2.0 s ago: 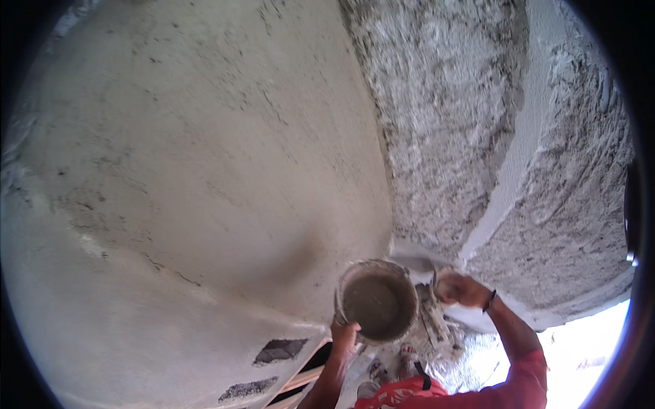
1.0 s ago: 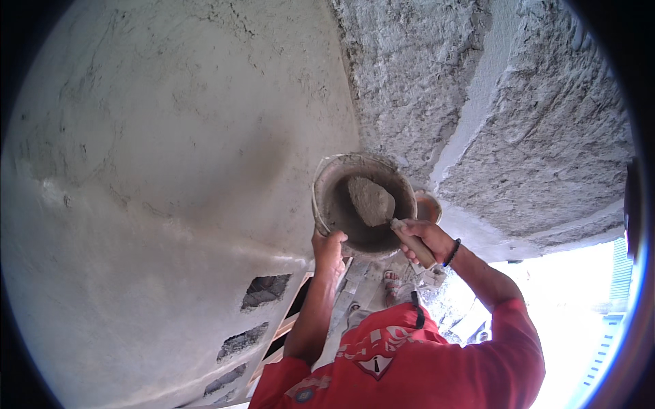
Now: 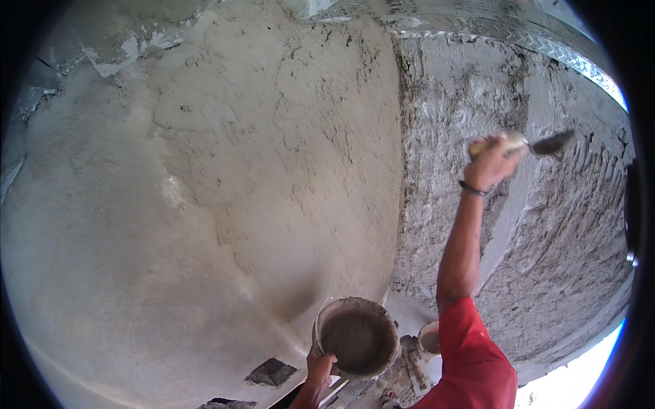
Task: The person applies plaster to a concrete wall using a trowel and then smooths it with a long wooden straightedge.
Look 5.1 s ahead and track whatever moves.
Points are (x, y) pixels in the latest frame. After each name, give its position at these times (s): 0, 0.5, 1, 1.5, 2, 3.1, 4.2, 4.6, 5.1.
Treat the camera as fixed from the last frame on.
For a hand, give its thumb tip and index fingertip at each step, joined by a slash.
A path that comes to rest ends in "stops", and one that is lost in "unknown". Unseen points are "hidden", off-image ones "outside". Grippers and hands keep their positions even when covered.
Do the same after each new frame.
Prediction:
plaster bucket: (355, 337) (363, 359) (377, 370) (372, 357) (368, 352) (350, 370) (360, 373) (366, 365) (365, 356)
wooden-handled trowel: (530, 146) (420, 327) (389, 383) (381, 377) (450, 309) (393, 333) (370, 392) (378, 383) (475, 299)
left hand: (333, 357)/(328, 344) (338, 376)/(337, 360) (348, 382)/(348, 362) (344, 373)/(344, 355) (341, 370)/(339, 351) (327, 386)/(324, 371) (331, 388)/(332, 372) (339, 379)/(338, 364) (341, 374)/(335, 359)
right hand: (499, 134)/(509, 133) (434, 346)/(429, 337) (391, 392)/(394, 395) (396, 385)/(389, 385) (455, 327)/(446, 322) (409, 353)/(404, 339) (379, 400)/(375, 400) (388, 391)/(383, 391) (474, 314)/(467, 310)

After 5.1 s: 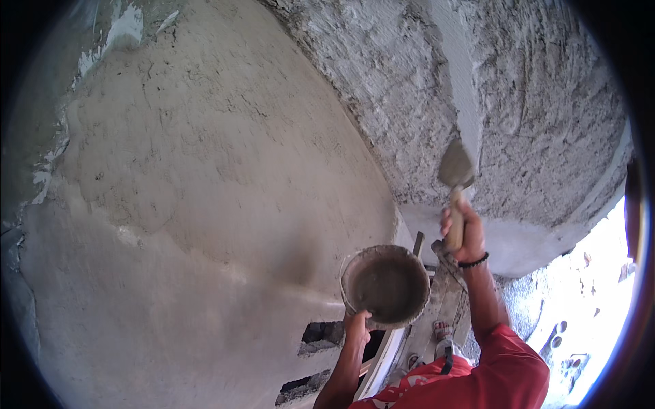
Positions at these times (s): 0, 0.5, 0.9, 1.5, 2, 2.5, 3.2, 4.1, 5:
plaster bucket: (385, 286) (376, 291) (388, 281) (410, 269) (402, 264) (386, 257) (372, 296) (405, 292) (393, 290)
wooden-handled trowel: (456, 185) (466, 77) (411, 163) (418, 264) (418, 276) (413, 247) (470, 38) (413, 275) (414, 306)
left hand: (369, 314)/(359, 301) (365, 319)/(357, 311) (372, 311)/(365, 302) (393, 292)/(386, 278) (383, 294)/(375, 281) (370, 285)/(361, 272) (361, 323)/(353, 313) (384, 315)/(378, 298) (373, 318)/(367, 302)
right hand: (463, 202)/(454, 200) (420, 85)/(428, 79) (422, 189)/(415, 182) (440, 277)/(445, 276) (431, 280)/(426, 286) (431, 251)/(419, 257) (434, 41)/(440, 39) (431, 285)/(433, 281) (426, 312)/(425, 315)

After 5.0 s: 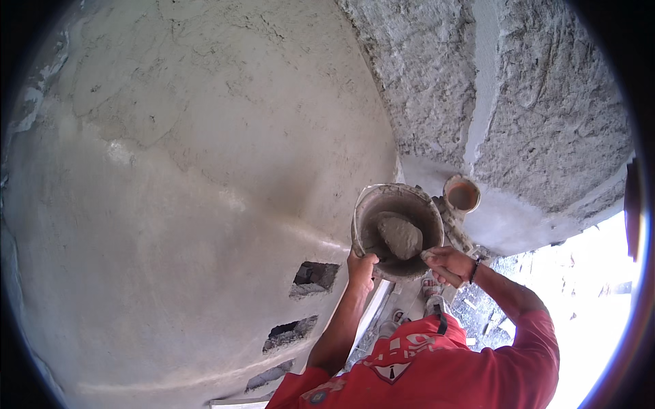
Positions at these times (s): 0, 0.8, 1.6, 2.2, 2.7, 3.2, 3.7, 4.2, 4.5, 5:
plaster bucket: (397, 232) (362, 273) (375, 279) (398, 277) (390, 262) (391, 238) (386, 233) (370, 245) (373, 255) (409, 248)
wooden-handled trowel: (419, 251) (536, 150) (417, 253) (416, 280) (413, 262) (416, 244) (481, 173) (529, 133) (433, 153) (424, 239)
left hand: (375, 259)/(369, 242) (344, 301)/(337, 287) (356, 300)/(350, 285) (376, 291)/(365, 271) (363, 286)/(361, 268) (367, 262)/(363, 243) (367, 257)/(359, 242) (354, 273)/(347, 261) (356, 280)/(349, 267) (386, 265)/(381, 248)
right hand: (431, 258)/(429, 261) (509, 164)/(513, 156) (425, 283)/(422, 274) (410, 300)/(411, 303) (417, 283)/(413, 285) (427, 265)/(420, 264) (489, 182)/(479, 181) (489, 122)/(494, 120) (432, 179)/(431, 162) (441, 250)/(438, 242)

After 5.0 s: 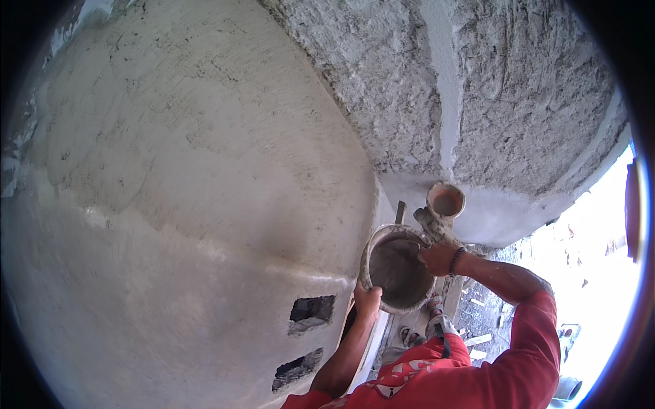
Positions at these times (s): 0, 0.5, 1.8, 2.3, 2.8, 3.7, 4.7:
plaster bucket: (398, 269) (416, 241) (366, 243) (371, 255) (405, 256) (431, 263) (431, 265)
wooden-handled trowel: (414, 254) (420, 270) (495, 100) (423, 183) (426, 288) (440, 276) (440, 276)
left hand: (378, 291)/(370, 274) (387, 265)/(382, 247) (352, 283)/(344, 273) (362, 291)/(353, 281) (401, 291)/(395, 284) (440, 277)/(435, 280) (389, 353)/(381, 351)
right hand: (430, 264)/(426, 257) (430, 265)/(428, 270) (462, 102)/(467, 98) (425, 193)/(421, 184) (441, 280)/(437, 274) (497, 352)/(498, 349) (483, 322)/(483, 320)

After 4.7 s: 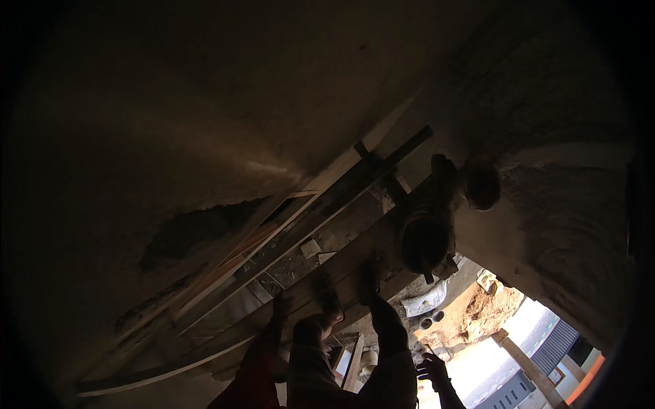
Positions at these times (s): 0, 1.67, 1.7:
left hand: (294, 300)/(285, 289) (131, 397)/(118, 393) (133, 404)/(119, 398)
right hand: (427, 362)/(425, 355) (445, 309)/(442, 299) (436, 309)/(432, 300)

